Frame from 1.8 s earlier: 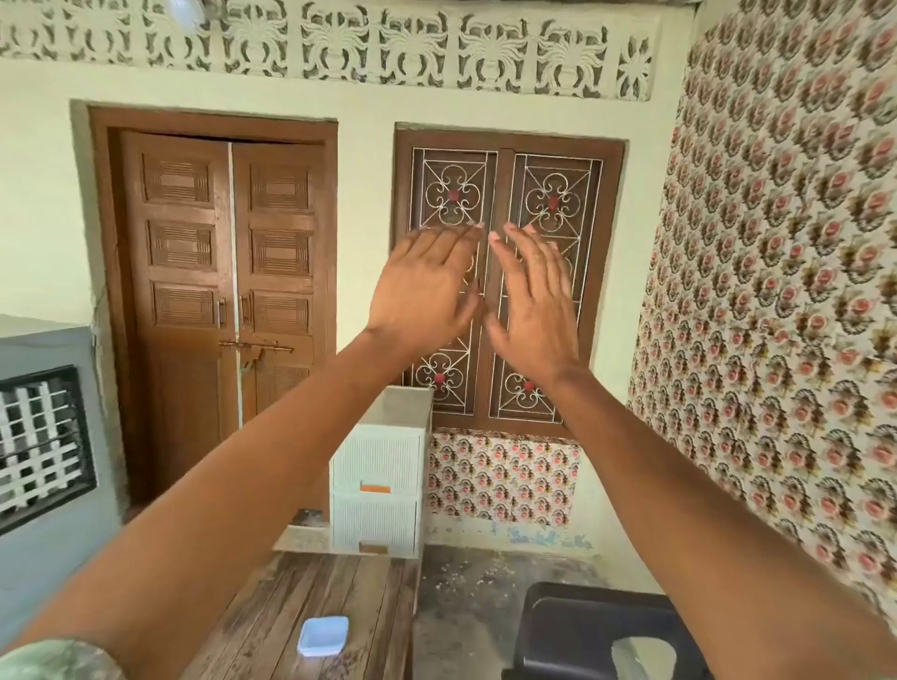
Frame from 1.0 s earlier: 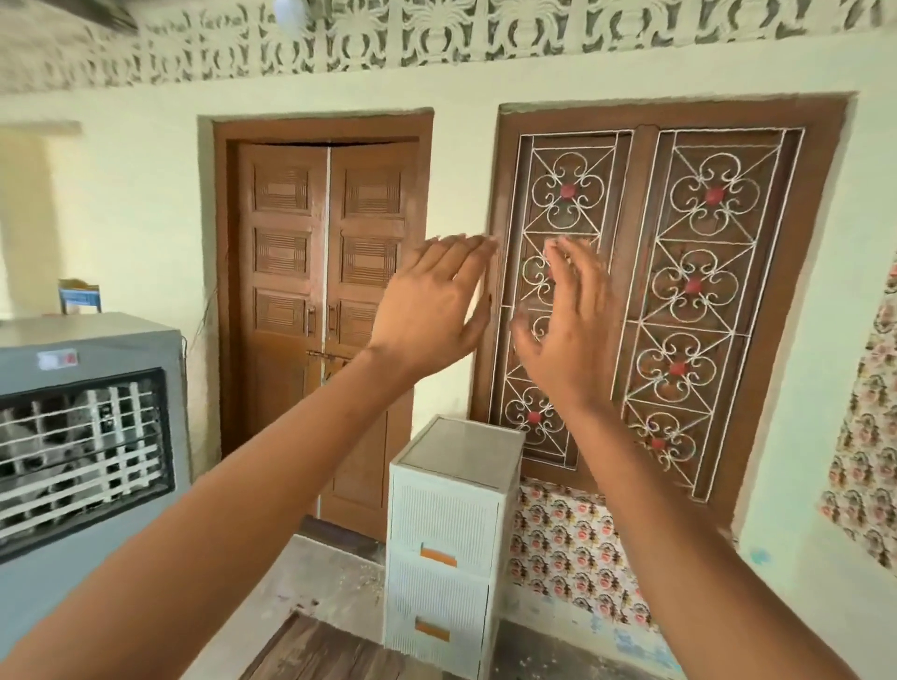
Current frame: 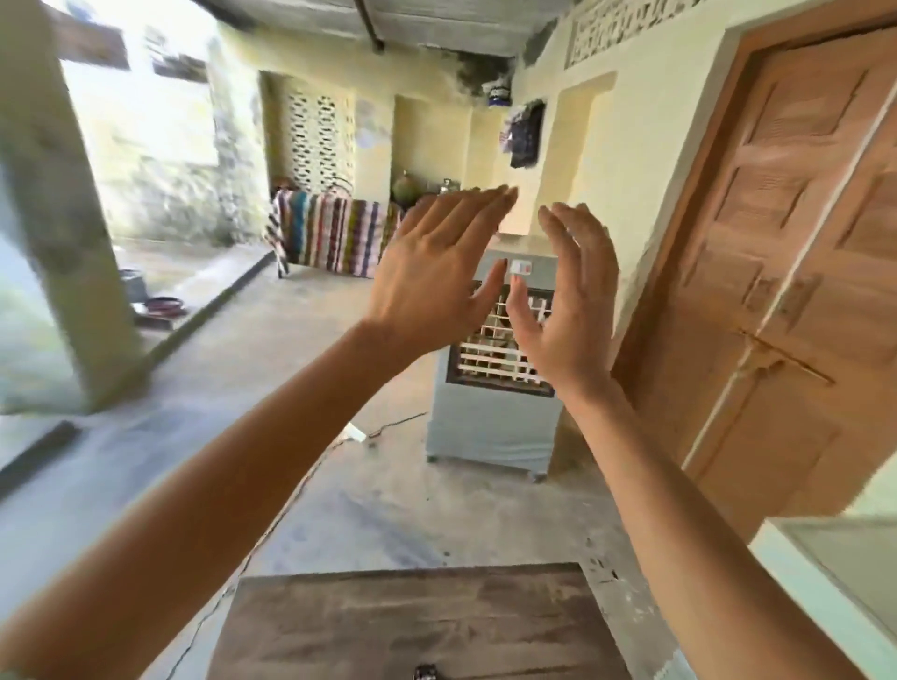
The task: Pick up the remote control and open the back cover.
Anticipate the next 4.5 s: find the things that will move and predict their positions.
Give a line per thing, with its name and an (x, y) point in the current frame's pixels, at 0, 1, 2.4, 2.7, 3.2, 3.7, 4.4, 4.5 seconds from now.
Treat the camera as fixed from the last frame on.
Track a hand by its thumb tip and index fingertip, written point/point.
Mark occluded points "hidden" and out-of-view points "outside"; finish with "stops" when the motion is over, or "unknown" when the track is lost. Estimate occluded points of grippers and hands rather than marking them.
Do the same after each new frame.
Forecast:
black remote control: (426, 673) (426, 673) (426, 673) (426, 673) (426, 673) (426, 673) outside outside
left hand: (509, 251)/(506, 188) outside/(448, 662) outside outside outside outside outside outside
right hand: (522, 267)/(548, 209) outside/(469, 675) outside outside outside outside outside outside

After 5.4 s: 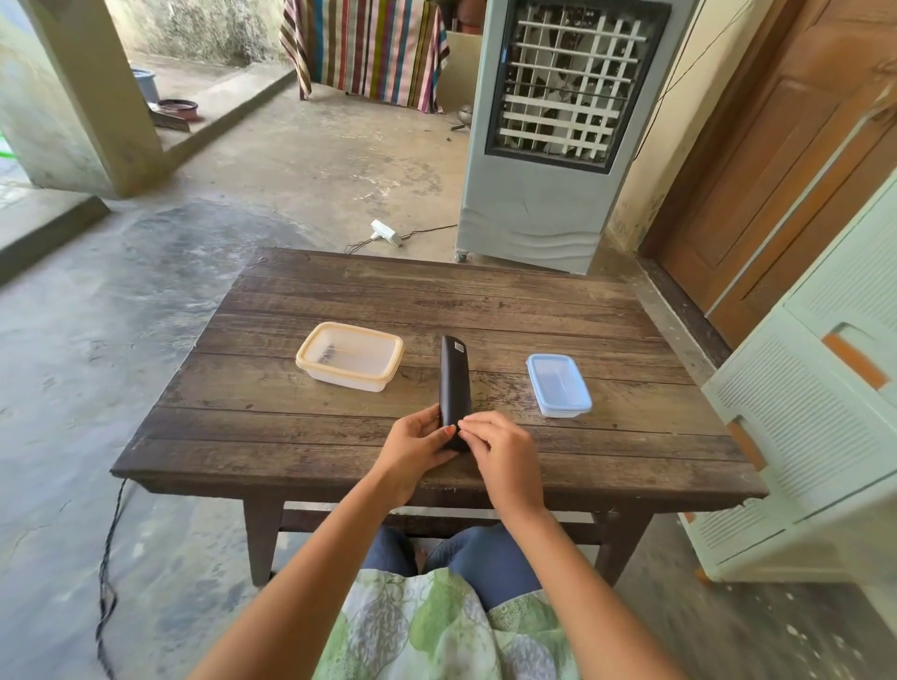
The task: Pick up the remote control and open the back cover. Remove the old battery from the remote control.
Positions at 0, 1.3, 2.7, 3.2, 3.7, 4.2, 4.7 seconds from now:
black battery cover: (455, 423) (449, 415) (509, 418) hidden hidden hidden hidden
right hand: (462, 429)/(460, 417) (460, 425)/(455, 416) (512, 420)/(519, 411) (463, 422)/(459, 415) (457, 425)/(458, 428) (456, 421)/(451, 415) (458, 420)/(455, 412)

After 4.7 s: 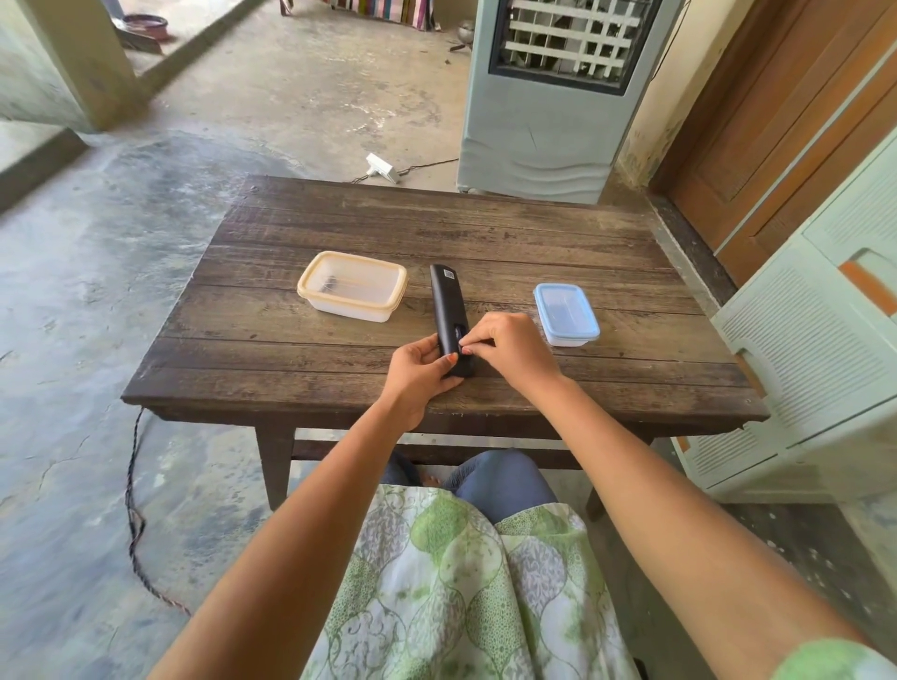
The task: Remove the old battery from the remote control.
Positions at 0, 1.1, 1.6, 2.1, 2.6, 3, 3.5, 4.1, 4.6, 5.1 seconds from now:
black remote control: (450, 318) (452, 318) (451, 319) (450, 318) (446, 318) (441, 320) (445, 308) (465, 287) (498, 297) (473, 307)
blue battery: hidden hidden hidden hidden (460, 341) (464, 347) (486, 354) (485, 353) (485, 358) (485, 363)
left hand: (456, 358)/(454, 337) (457, 359)/(456, 338) (457, 359)/(454, 338) (457, 359)/(454, 337) (456, 356)/(454, 337) (451, 361)/(444, 342) (454, 367)/(432, 318) (453, 355)/(447, 298) (463, 333)/(478, 303) (455, 329)/(462, 296)
right hand: (465, 349)/(461, 341) (468, 349)/(465, 350) (468, 351)/(464, 347) (472, 353)/(467, 354) (471, 357)/(458, 346) (470, 357)/(474, 340) (486, 360)/(479, 329) (479, 337)/(482, 322) (475, 335)/(474, 327) (478, 342)/(476, 326)

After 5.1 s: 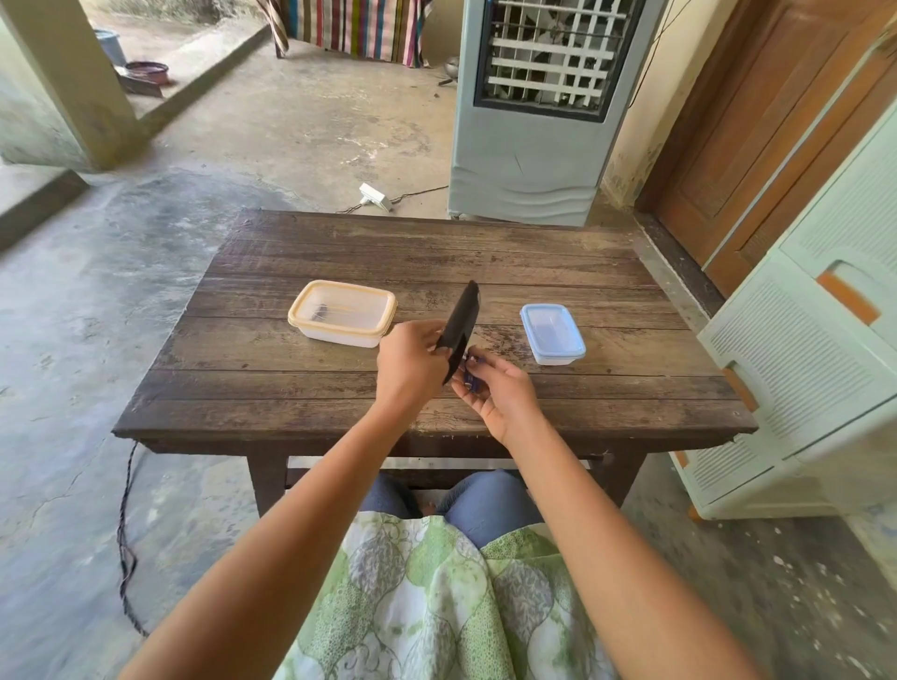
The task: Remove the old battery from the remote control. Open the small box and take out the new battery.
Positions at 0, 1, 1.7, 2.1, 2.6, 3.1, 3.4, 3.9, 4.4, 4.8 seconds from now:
black remote control: (460, 329) (429, 344) stops
blue box lid: (552, 331) (552, 331) (552, 331) (552, 331) (552, 331) (552, 331) (584, 367) stops
small translucent box: (552, 342) (552, 342) (552, 342) (552, 342) (552, 342) (552, 342) (589, 377) stops
blue battery: (474, 384) (513, 372) (523, 369) stops
blue battery: (468, 379) hidden (514, 371) stops
left hand: (442, 351)/(448, 319) (437, 381)/(414, 347) (423, 387)/(424, 356) (449, 356)/(456, 326) (544, 367)/(557, 338) (581, 393)/(590, 370) (598, 401)/(611, 360) (592, 402)/(600, 365) (589, 401)/(585, 377) (590, 409)/(584, 382)
right hand: (465, 364)/(464, 348) (511, 374)/(513, 354) (446, 376)/(435, 350) (495, 357)/(489, 339) (574, 363)/(565, 349) (593, 419)/(615, 346) (573, 417)/(602, 337) (572, 411)/(605, 342) stops

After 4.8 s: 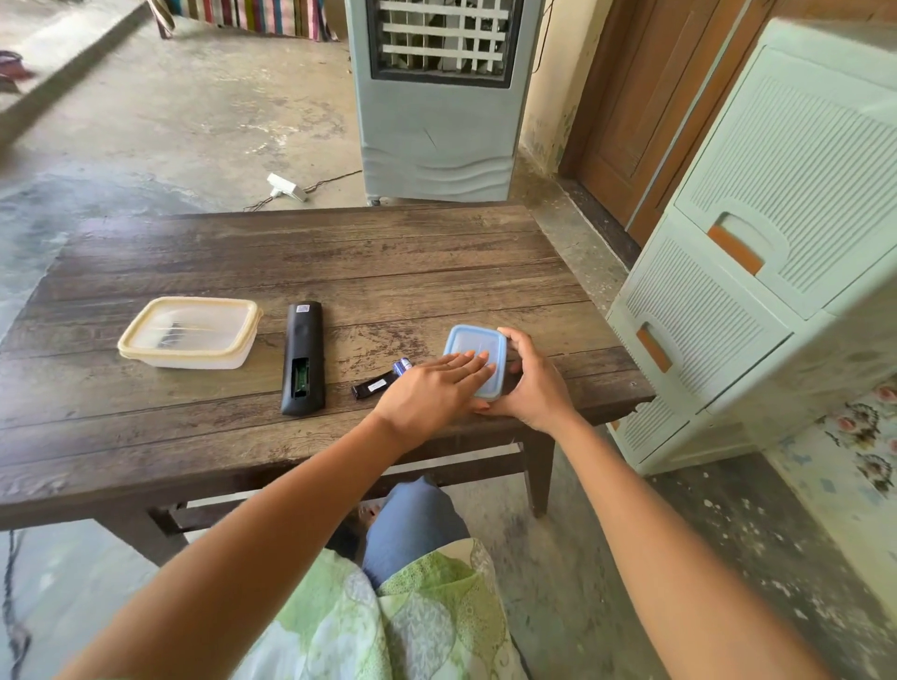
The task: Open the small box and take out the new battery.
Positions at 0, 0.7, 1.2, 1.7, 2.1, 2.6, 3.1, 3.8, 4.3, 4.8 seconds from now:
blue box lid: (474, 359) (473, 360) (478, 354) (482, 350) (462, 295) (393, 313) stops
blue battery: (406, 366) (406, 366) (406, 366) (406, 366) (406, 366) (406, 366) (406, 366) (404, 369) (485, 341) (480, 364)
blue battery: (399, 370) (399, 370) (399, 370) (399, 370) (399, 370) (399, 370) (399, 370) (386, 373) (468, 355) (474, 370)
left hand: (483, 404)/(479, 374) (473, 397)/(494, 353) (466, 379)/(500, 348) (481, 362)/(507, 345) (442, 273)/(454, 256) (367, 309)/(349, 299) (427, 397)/(401, 331) (399, 387)/(371, 335) (479, 369)/(459, 316) (482, 369)/(468, 328)
right hand: (466, 404)/(499, 332) (466, 406)/(498, 328) (466, 406)/(498, 329) (471, 405)/(498, 326) (476, 411)/(495, 321) (501, 412)/(502, 328) (454, 342)/(448, 322) (410, 364)/(412, 347) (481, 351)/(492, 339) (492, 356)/(488, 359)

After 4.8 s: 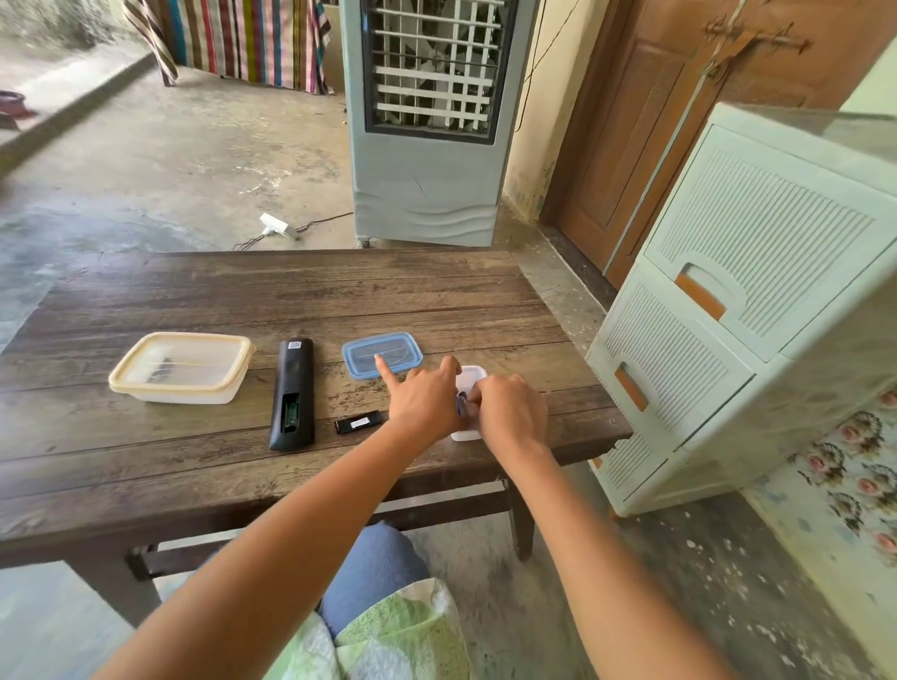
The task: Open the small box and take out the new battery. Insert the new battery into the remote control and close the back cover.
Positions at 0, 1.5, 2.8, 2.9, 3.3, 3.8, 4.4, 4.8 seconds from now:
blue box lid: (381, 355) (430, 326) (454, 399) (451, 400) (451, 399) (451, 391) (447, 417) (449, 400)
small translucent box: (468, 402) (468, 402) (455, 405) (453, 405) (454, 403) (453, 395) (443, 422) (447, 406)
blue battery: (460, 407) (438, 410) hidden hidden hidden hidden hidden hidden
left hand: (467, 406)/(454, 366) (418, 343)/(418, 332) (435, 379)/(432, 373) (427, 365)/(429, 375) (426, 349)/(426, 370) (437, 369)/(424, 370) (449, 375)/(445, 387) (443, 389)/(424, 384)
right hand: (477, 393)/(473, 396) (464, 334)/(473, 316) (464, 373)/(459, 378) (461, 371)/(451, 377) (458, 351)/(451, 368) (475, 354)/(466, 357) (451, 360)/(454, 384) (483, 357)/(476, 378)

